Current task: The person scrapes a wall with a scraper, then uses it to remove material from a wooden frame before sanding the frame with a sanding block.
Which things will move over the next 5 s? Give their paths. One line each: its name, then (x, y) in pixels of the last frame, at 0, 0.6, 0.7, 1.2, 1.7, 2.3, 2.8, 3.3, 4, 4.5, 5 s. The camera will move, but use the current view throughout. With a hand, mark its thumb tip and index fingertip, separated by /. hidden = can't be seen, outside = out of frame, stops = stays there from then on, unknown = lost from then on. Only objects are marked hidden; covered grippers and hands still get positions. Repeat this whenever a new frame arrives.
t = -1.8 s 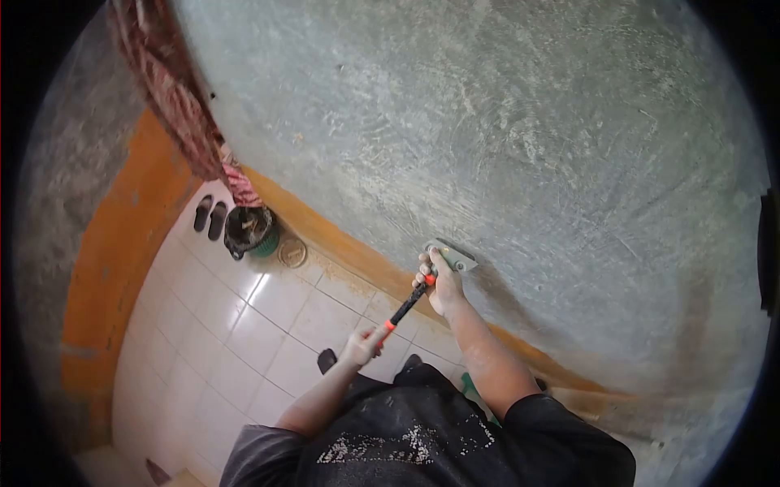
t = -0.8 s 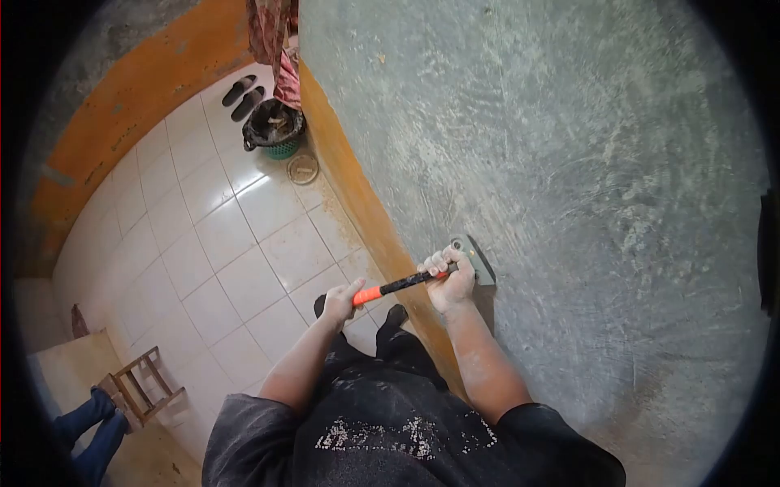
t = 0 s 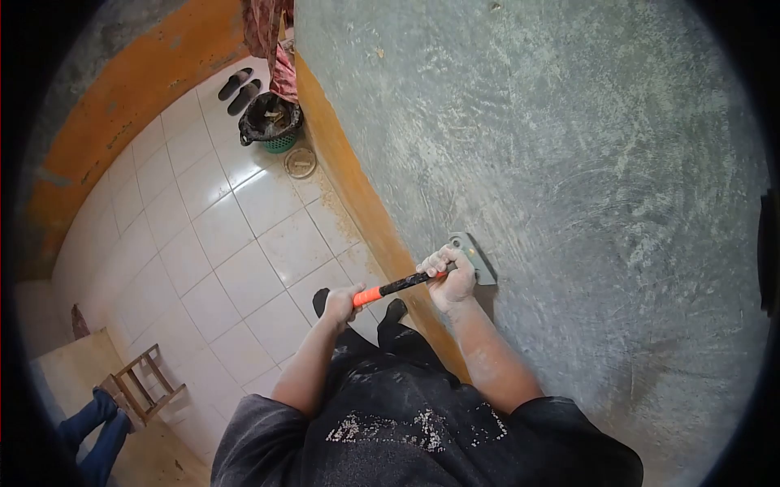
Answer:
scraper with orange and black handle: (409, 281) (408, 283) (406, 287) (407, 294) (419, 302) (425, 303) (428, 302) (426, 309) (420, 298) stops
left hand: (363, 283)/(361, 301) (356, 291)/(355, 308) (360, 296)/(358, 315) (357, 301)/(356, 324) (380, 346)/(372, 354) (394, 344)/(385, 354) (396, 346)/(389, 358) (395, 350)/(382, 367) (382, 336)/(374, 357) stops

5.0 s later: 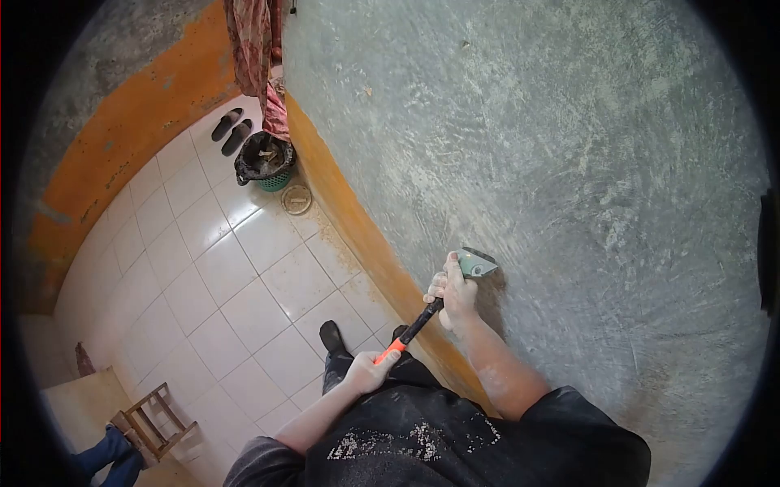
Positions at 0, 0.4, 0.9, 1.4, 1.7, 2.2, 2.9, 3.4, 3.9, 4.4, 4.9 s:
scraper with orange and black handle: (427, 314) (424, 310) (428, 319) (433, 323) (432, 323) (421, 311) (426, 316) (415, 306) (420, 321) (470, 346) (442, 364)
left hand: (395, 352)/(384, 372) (391, 350)/(382, 369) (398, 359)/(388, 374) (403, 361)/(393, 383) (406, 363)/(393, 384) (393, 351)/(381, 374) (399, 365)/(382, 376) (388, 357)/(368, 367) (388, 368)/(372, 370) (413, 355)/(403, 344) (399, 379)/(385, 369)
right hand: (453, 252)/(448, 274) (455, 251)/(449, 273) (459, 255)/(456, 279) (458, 256)/(456, 277) (455, 257)/(452, 273) (446, 248)/(447, 263) (448, 252)/(448, 268) (442, 247)/(443, 262) (450, 269)/(450, 279) (541, 338)/(523, 339) (504, 352)/(482, 356)

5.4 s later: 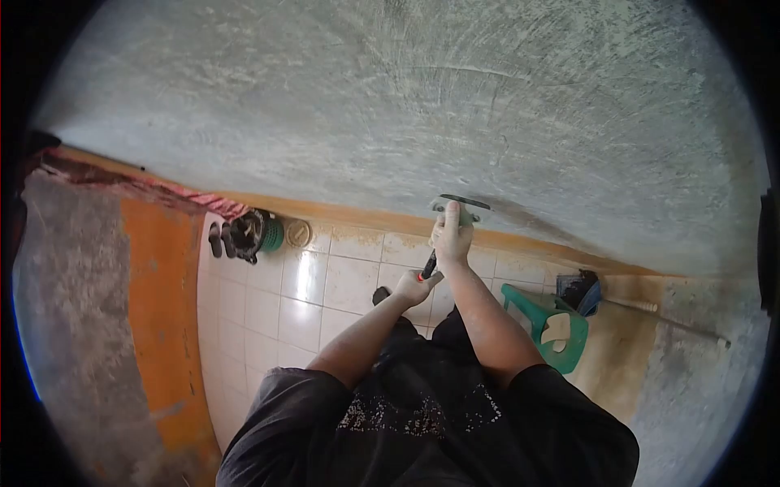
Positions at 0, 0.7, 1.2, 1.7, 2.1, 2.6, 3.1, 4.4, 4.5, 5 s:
scraper with orange and black handle: (433, 259) (443, 252) (445, 251) (447, 253) (448, 256) stops
left hand: (441, 276)/(424, 292) (452, 271)/(432, 287) (450, 273)/(434, 287) (456, 272)/(437, 289) (457, 275)/(436, 291) (457, 282)/(437, 296) stops
right hand: (453, 202)/(444, 218) (472, 191)/(463, 208) (468, 191)/(461, 212) (471, 190)/(465, 210) (470, 192)/(461, 213) stops

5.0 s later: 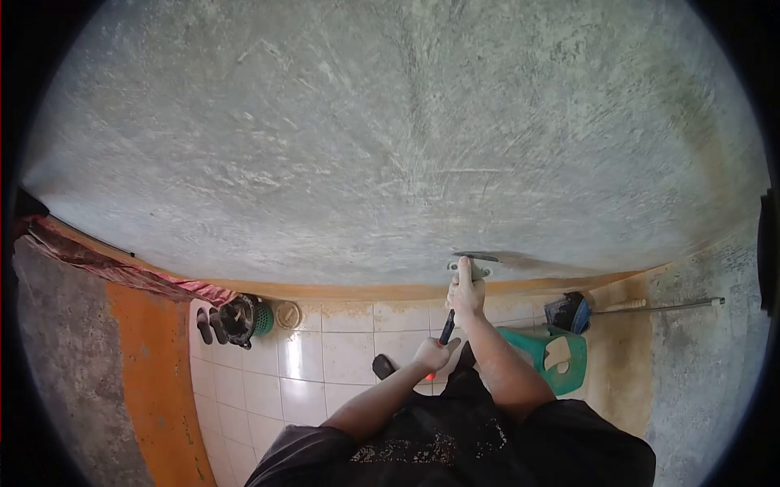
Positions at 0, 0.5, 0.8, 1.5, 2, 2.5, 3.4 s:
scraper with orange and black handle: (451, 320) (441, 308) (464, 331) (481, 314) (483, 313) (498, 345) (569, 371)
left hand: (458, 337)/(442, 356) (451, 326)/(436, 344) (458, 357)/(438, 368) (475, 339)/(458, 348) (476, 335)/(457, 343) (475, 364)/(462, 363) (554, 367)/(554, 356)
right hand: (462, 256)/(458, 280) (453, 248)/(450, 271) (500, 283)/(484, 302) (513, 281)/(499, 293) (515, 276)/(504, 291) (526, 327)/(521, 330) (577, 365)/(578, 368)

